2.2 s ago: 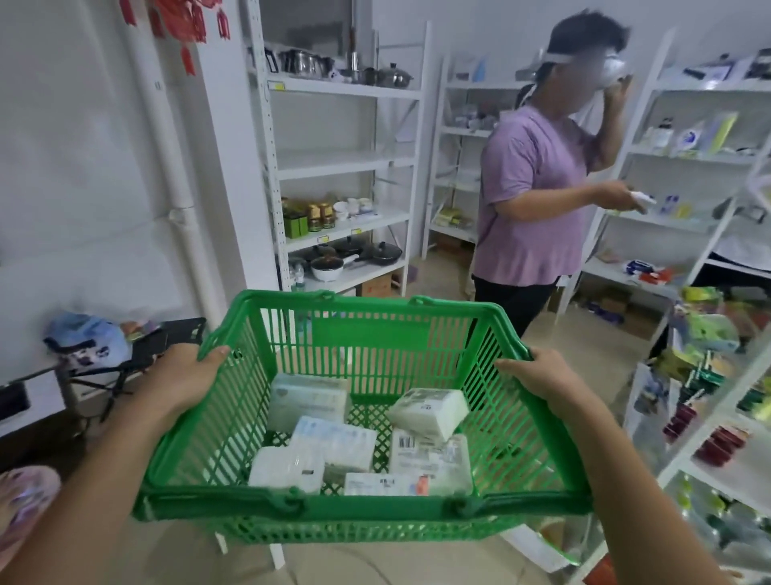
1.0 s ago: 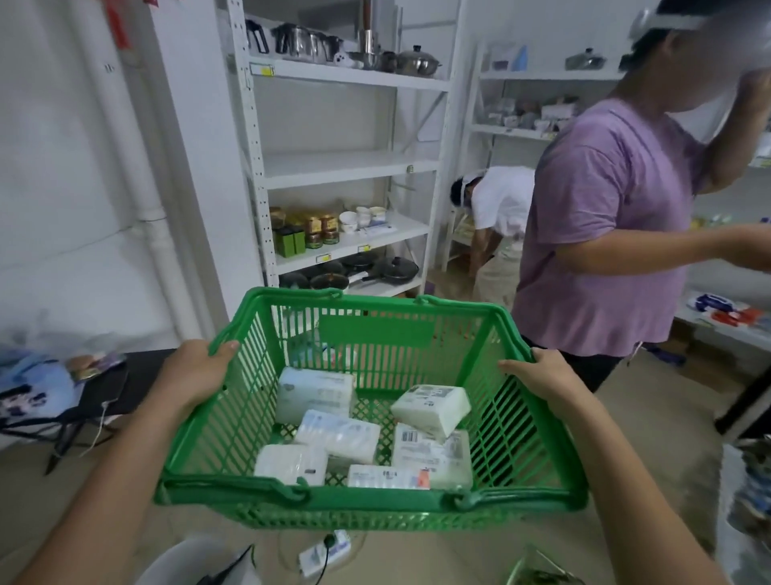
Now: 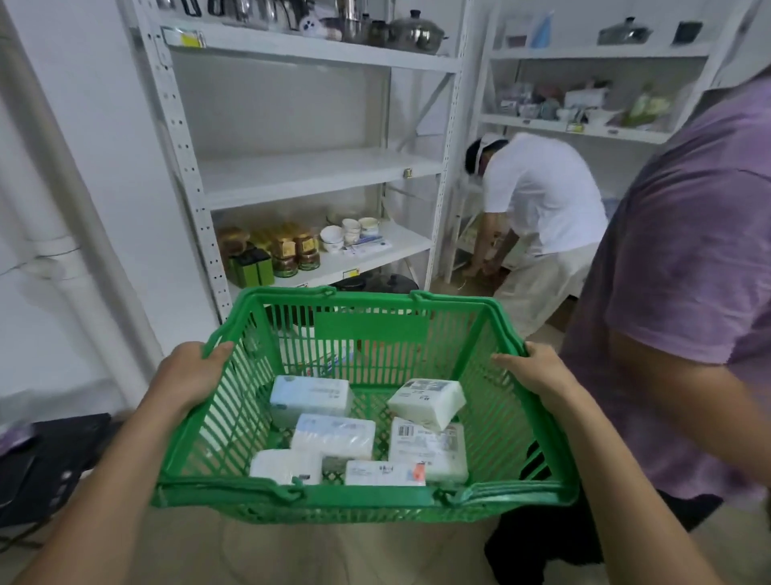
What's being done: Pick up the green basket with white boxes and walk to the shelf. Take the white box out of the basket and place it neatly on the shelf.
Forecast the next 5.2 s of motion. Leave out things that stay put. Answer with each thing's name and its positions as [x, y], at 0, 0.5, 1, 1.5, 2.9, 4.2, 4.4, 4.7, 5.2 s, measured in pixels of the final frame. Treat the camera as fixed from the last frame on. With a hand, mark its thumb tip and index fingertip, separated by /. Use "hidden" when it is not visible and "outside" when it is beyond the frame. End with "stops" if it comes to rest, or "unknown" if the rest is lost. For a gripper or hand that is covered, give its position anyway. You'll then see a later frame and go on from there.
green plastic shopping basket: [369, 404] [395, 325] [400, 282] [405, 261] [401, 308] [388, 386] [387, 390] [390, 386] [398, 389]
small white tissue pack: [286, 467] [351, 338] [371, 282] [386, 255] [405, 301] [392, 384] stops
white and orange tissue pack: [385, 474] [411, 360] [415, 301] [419, 270] [424, 298] [408, 378] stops
pale blue and white tissue pack with barcode: [310, 399] [361, 307] [374, 264] [385, 243] [390, 292] [379, 372] stops
light blue tissue pack: [334, 437] [369, 355] [378, 310] [387, 287] [394, 335] [387, 407] stops
white tissue pack with dark print and orange side: [426, 402] [440, 327] [433, 283] [432, 260] [415, 290] [402, 364] stops
white tissue pack with barcode label: [428, 450] [439, 370] [434, 320] [432, 293] [422, 320] [411, 390] stops
left hand: [231, 340]/[217, 380] [304, 271]/[294, 298] [329, 237]/[322, 256] [348, 225]/[346, 238] [365, 295]/[365, 306] [360, 386]/[360, 397] [358, 391]/[356, 403] [361, 384]/[359, 394] [387, 378]/[379, 377]
right hand: [490, 357]/[502, 362] [488, 290]/[497, 293] [470, 250]/[475, 253] [459, 233]/[464, 237] [428, 271]/[432, 273] [415, 346]/[419, 349] [415, 349]/[418, 351] [415, 350]/[419, 352] [416, 366]/[413, 366]

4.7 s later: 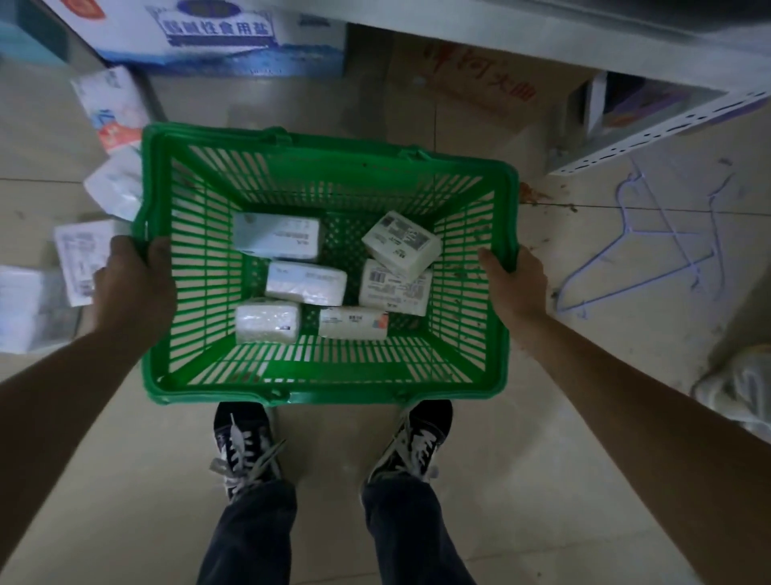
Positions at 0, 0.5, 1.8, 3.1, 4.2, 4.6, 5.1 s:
green plastic shopping basket: [328, 268] [337, 294] stops
small white tissue pack: [267, 322] [277, 321] [277, 340] hidden hidden hidden hidden
white and orange tissue pack: [353, 323] [352, 323] [343, 339] hidden hidden hidden hidden
left hand: [160, 240]/[148, 259] [273, 288]/[256, 257] [286, 338]/[272, 342] unknown
right hand: [484, 248]/[492, 262] [420, 309]/[416, 295] [337, 356]/[368, 321] unknown

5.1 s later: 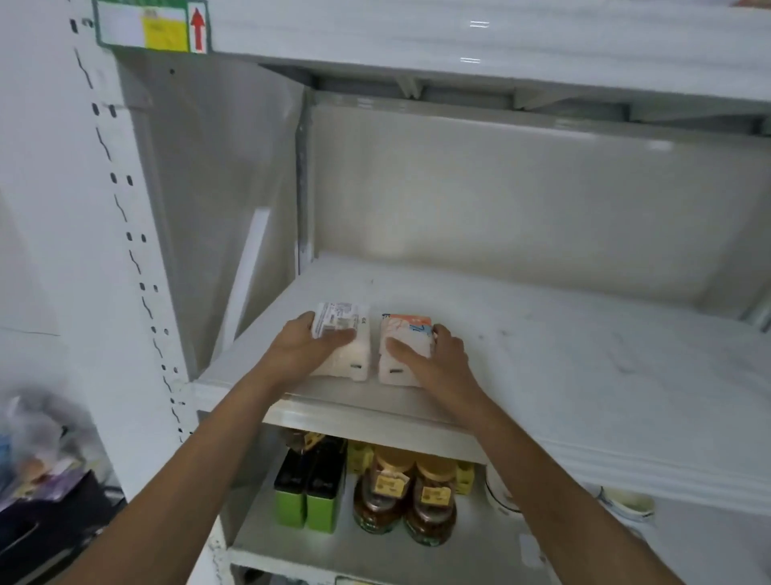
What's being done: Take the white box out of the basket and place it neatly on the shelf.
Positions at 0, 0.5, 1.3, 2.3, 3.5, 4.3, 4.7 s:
small white tissue pack: [341, 340] [337, 307] [340, 274] stops
white and orange tissue pack: [406, 346] [385, 311] [379, 280] stops
left hand: [356, 328]/[344, 324] [337, 331]/[330, 302] [339, 293]/[329, 274] [627, 494]/[627, 472] outside outside outside
right hand: [387, 342]/[419, 331] [371, 339]/[391, 309] [370, 305]/[396, 283] [659, 503]/[653, 478] outside outside outside

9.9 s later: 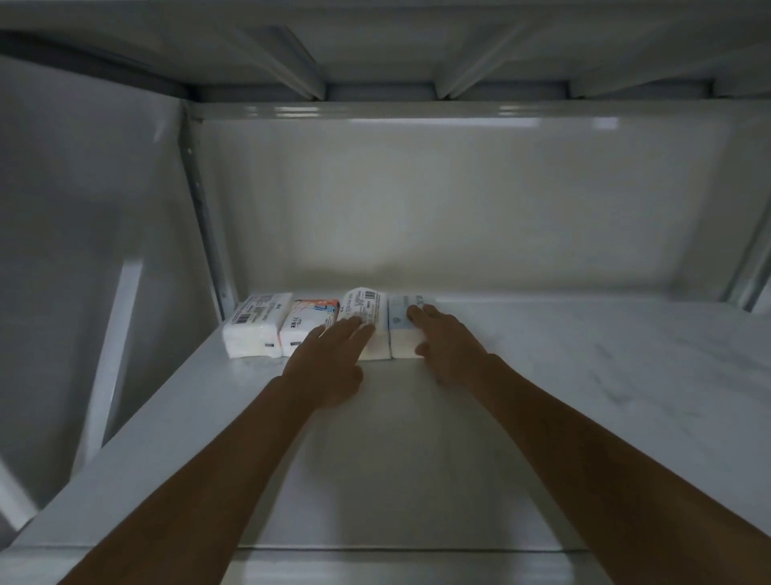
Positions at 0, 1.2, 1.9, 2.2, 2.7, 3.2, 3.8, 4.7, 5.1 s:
pale blue and white tissue pack with barcode: [365, 321] [415, 364] hidden hidden hidden hidden hidden hidden hidden
light blue tissue pack: [411, 324] [472, 364] hidden hidden hidden hidden hidden hidden hidden
left hand: [358, 366]/[368, 317] outside/[701, 584] outside outside outside outside outside outside outside
right hand: [420, 348]/[412, 307] outside outside outside outside outside outside outside outside

